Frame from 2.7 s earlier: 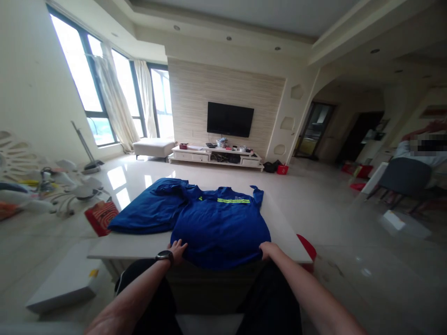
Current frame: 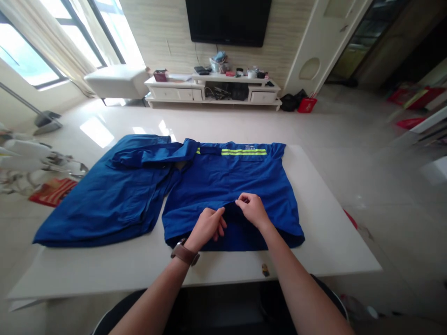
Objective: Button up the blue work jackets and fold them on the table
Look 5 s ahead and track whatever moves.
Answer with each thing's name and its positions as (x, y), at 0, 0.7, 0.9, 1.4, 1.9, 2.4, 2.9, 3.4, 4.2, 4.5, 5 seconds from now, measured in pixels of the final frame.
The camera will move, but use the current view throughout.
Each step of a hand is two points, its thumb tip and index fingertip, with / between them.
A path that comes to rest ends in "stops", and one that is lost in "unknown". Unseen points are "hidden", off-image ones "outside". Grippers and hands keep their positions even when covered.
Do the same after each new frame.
blue jacket with yellow reflective stripes: (233, 185) (227, 191) (226, 190) (226, 190) (225, 189) (224, 190) (224, 189) (223, 190) (223, 191) (224, 191) (224, 195)
left hand: (226, 206)/(226, 227) (224, 212)/(224, 213) (228, 209)/(225, 212) (227, 209)/(222, 213) (225, 206)/(220, 208) (224, 211)/(218, 220) (223, 211)/(220, 219) (227, 212)/(223, 216) (218, 249)/(212, 246) (181, 237)/(187, 232) (160, 243)/(163, 244)
right hand: (236, 200)/(239, 207) (230, 211)/(231, 217) (227, 210)/(228, 216) (228, 205)/(230, 210) (226, 208)/(227, 209) (227, 205)/(228, 208) (227, 206)/(227, 209) (226, 207)/(228, 208) (224, 221)/(225, 224) (229, 213)/(234, 221) (242, 219)/(248, 215)

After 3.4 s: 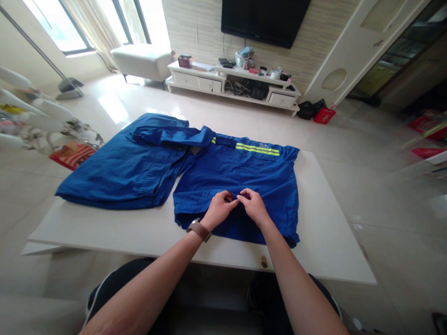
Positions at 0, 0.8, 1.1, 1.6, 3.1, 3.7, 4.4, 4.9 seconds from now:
blue jacket with yellow reflective stripes: (238, 179) (237, 180) (237, 181) (236, 185) (238, 183) (237, 184) (235, 189) (234, 188)
left hand: (239, 200)/(234, 203) (225, 233)/(220, 229) (190, 216)/(196, 213) (170, 218)/(172, 219) (228, 222)/(237, 217) (229, 227)/(234, 224) (232, 219)/(230, 215) (229, 211)/(232, 211)
right hand: (238, 195)/(239, 197) (234, 208)/(233, 211) (239, 202)/(242, 210) (250, 210)/(255, 208) (238, 217)/(236, 213) (237, 216)/(238, 215) (239, 214)/(235, 217) (239, 209)/(234, 208)

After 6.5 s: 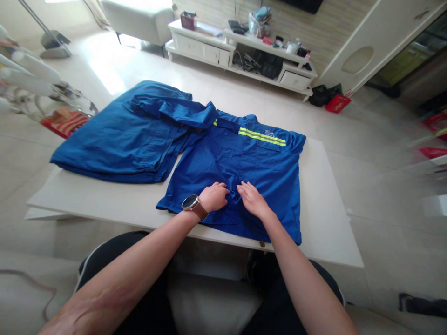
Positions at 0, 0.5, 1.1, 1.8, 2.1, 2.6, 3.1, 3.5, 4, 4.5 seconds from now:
blue jacket with yellow reflective stripes: (238, 172) (237, 177) (235, 188) (234, 185) stops
left hand: (224, 199)/(230, 195) (229, 199)/(227, 200) (232, 203)/(231, 206) (239, 197)/(234, 191) (231, 193)/(233, 193) (232, 192)/(234, 193) (232, 191)/(234, 192) (231, 191)/(235, 194) stops
right hand: (238, 189)/(234, 188) (237, 194)/(237, 189) (237, 198)/(237, 204) (239, 192)/(238, 196) (236, 195)/(236, 194) (239, 192)/(235, 191) (239, 190)/(238, 193) (240, 190)/(236, 192) (240, 190)/(239, 191) (241, 190)/(240, 191)

